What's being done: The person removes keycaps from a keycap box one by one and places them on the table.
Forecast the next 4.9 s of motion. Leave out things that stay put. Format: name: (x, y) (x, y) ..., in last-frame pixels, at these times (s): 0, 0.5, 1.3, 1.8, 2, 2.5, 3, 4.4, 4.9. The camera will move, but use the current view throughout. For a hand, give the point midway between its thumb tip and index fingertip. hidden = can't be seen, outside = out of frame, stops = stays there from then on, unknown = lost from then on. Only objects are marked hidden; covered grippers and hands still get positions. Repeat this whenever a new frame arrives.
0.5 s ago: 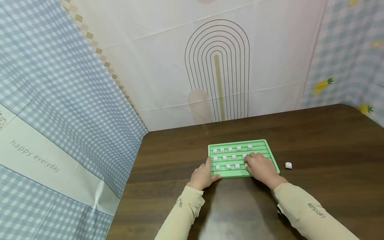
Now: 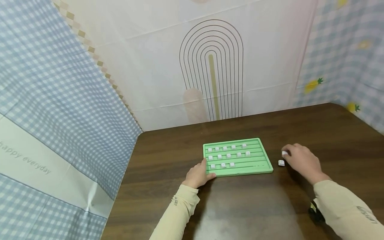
white keycap: (284, 153) (286, 157) (288, 163) stops
white keycap: (232, 165) (232, 165) (231, 165) (284, 154) (299, 162) (298, 163) stops
white keycap: (223, 165) (223, 165) (223, 165) (223, 165) (223, 165) (223, 165) (223, 166) hidden (307, 165)
right hand: (280, 154) (270, 154) (232, 165) (283, 155) (296, 162) (275, 152) (222, 166) unknown

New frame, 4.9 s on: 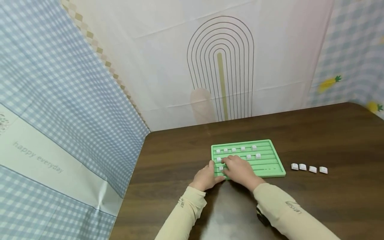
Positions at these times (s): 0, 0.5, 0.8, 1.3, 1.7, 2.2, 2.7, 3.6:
white keycap: (221, 169) (220, 169) (257, 155) (333, 174) (331, 175) stops
right hand: (225, 166) (222, 167) (256, 156) (330, 173) (330, 172) (260, 155) (258, 156) (278, 150)

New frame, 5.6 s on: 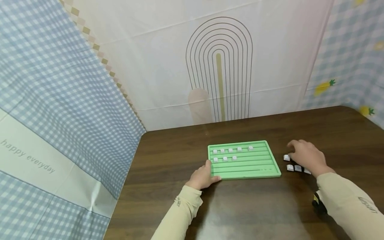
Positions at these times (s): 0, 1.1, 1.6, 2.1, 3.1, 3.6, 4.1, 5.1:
white keycap: (235, 158) (237, 157) (305, 154) (305, 156) (306, 160) stops
white keycap: (225, 159) (225, 159) (225, 159) (225, 159) (226, 156) hidden hidden (316, 161)
right hand: (286, 151) (238, 156) (303, 156) (280, 149) (229, 155) unknown

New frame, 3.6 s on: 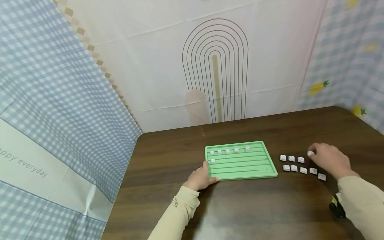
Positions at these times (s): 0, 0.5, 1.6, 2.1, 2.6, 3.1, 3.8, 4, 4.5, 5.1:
white keycap: (212, 161) (212, 161) (217, 156) (311, 152) (315, 158) (320, 164) stops
white keycap: (247, 149) (247, 149) (247, 149) (247, 149) (247, 149) (247, 149) (260, 144) (276, 146) (278, 148) (280, 151)

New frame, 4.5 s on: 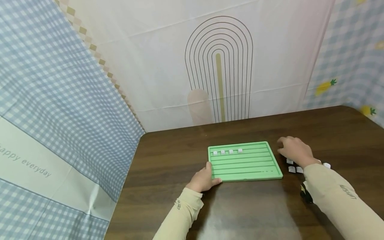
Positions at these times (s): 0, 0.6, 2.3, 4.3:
white keycap: (240, 151) (239, 150) hidden (294, 152)

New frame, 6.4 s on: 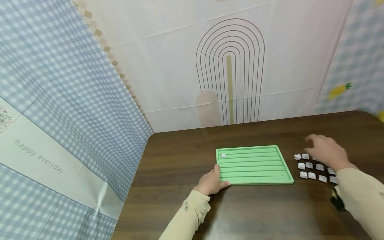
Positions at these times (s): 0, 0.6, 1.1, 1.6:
white keycap: (224, 155) (224, 156) (232, 148) hidden

